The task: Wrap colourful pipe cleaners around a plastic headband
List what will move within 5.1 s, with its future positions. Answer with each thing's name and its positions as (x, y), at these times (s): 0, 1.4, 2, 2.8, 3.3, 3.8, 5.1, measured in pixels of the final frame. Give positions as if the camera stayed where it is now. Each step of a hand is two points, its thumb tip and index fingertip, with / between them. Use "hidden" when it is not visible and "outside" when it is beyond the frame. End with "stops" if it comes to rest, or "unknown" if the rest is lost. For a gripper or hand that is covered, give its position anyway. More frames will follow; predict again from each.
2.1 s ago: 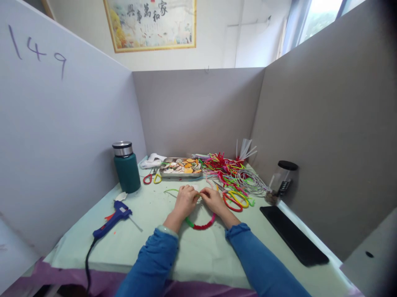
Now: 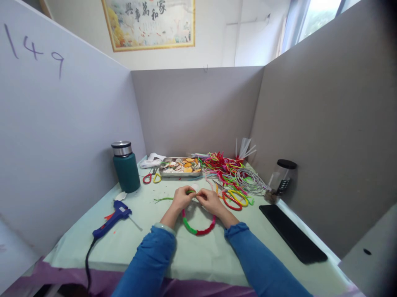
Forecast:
light green pipe cleaner: (170, 199) (168, 206) (162, 211) (161, 212) (162, 211) (161, 213) (166, 209)

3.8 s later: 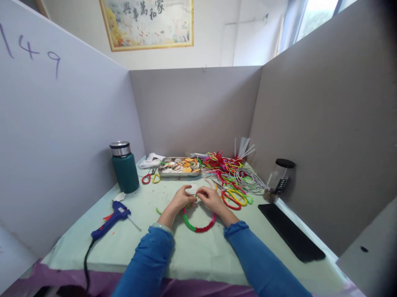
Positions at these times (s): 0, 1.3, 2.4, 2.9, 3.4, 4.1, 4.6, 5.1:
light green pipe cleaner: (160, 213) (165, 209) (194, 190) (196, 190) (193, 192) (174, 188) (177, 185) (174, 187)
left hand: (198, 199)/(192, 187) (196, 193)/(197, 194) (192, 191)/(189, 192) (192, 191)/(192, 193) (189, 189)/(190, 192) (196, 195)/(198, 196) (194, 195)/(196, 196) (195, 193)/(194, 198)

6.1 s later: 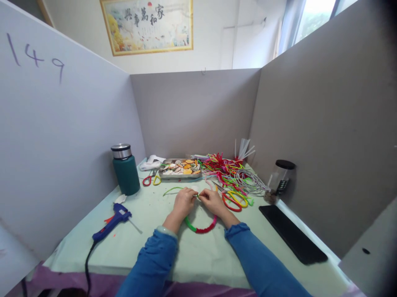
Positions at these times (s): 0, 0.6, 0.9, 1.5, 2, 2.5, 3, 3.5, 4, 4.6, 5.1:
headband wrapped in pink, red and green: (201, 231) (201, 232) (202, 231) (201, 230) (201, 230) (201, 229) (201, 229) (204, 224) (207, 217) (205, 219) (203, 220)
light green pipe cleaner: (177, 188) (171, 197) (163, 214) (162, 214) (168, 208) (168, 204) (168, 209) (166, 210) (167, 210) (167, 210) (195, 191)
right hand: (201, 197)/(200, 199) (200, 197)/(200, 198) (200, 196)/(199, 197) (201, 196)/(197, 196) (202, 197)/(197, 197) (201, 198)/(197, 199) (201, 198)/(197, 199) (207, 185)/(202, 189) (198, 194)/(199, 196) (203, 191)/(202, 195) (206, 188)/(205, 191)

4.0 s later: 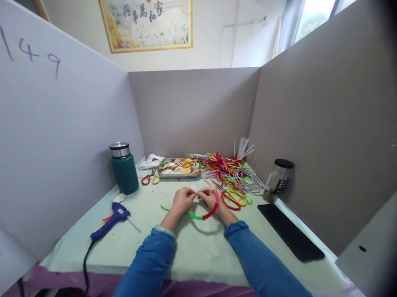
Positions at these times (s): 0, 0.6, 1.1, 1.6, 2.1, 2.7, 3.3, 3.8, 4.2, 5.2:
headband wrapped in pink, red and green: (206, 216) (204, 218) (202, 218) (200, 217) (200, 218) (206, 223) (222, 218) (228, 209) (227, 206) (193, 228)
light green pipe cleaner: (166, 209) (166, 209) (194, 190) (194, 189) (191, 189) (176, 190) (197, 198) (200, 194) stops
right hand: (198, 193)/(198, 195) (202, 190)/(201, 194) (205, 187)/(204, 190) (204, 189)/(203, 191) (203, 190)/(202, 192) (200, 192)/(201, 199) (201, 195)/(201, 201) (202, 191)/(202, 196) (203, 188)/(202, 195) (202, 187)/(198, 196)

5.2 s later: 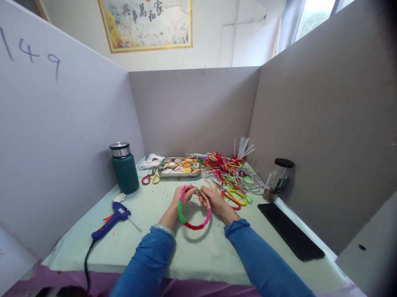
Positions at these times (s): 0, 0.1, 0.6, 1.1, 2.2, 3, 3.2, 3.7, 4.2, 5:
headband wrapped in pink, red and green: (194, 228) (197, 229) (197, 226) (197, 224) (203, 222) (209, 222) (209, 222) (208, 224) (205, 235) (204, 236)
right hand: (202, 187)/(198, 196) (201, 188)/(200, 196) (200, 188)/(200, 195) (199, 189)/(199, 194) (200, 190)/(200, 192) (199, 197)/(201, 200) (199, 198)/(200, 201) (197, 197)/(199, 200) (199, 195)/(199, 196) (200, 193)/(196, 193)

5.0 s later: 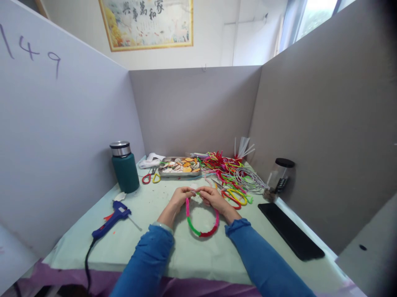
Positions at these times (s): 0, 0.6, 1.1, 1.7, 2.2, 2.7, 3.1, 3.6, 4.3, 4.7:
headband wrapped in pink, red and green: (203, 235) (199, 228) (199, 229) (199, 227) (200, 229) (199, 230) (199, 229) stops
light green pipe cleaner: (195, 192) (196, 190) (173, 193) (172, 192) (174, 191) (174, 191) (173, 193) (176, 185) (185, 181) (186, 180)
left hand: (196, 192)/(195, 192) (197, 193)/(194, 180) (199, 193)/(197, 196) (197, 189)/(196, 194) (197, 190)/(196, 197) (198, 192)/(197, 199) (199, 196)/(198, 196) stops

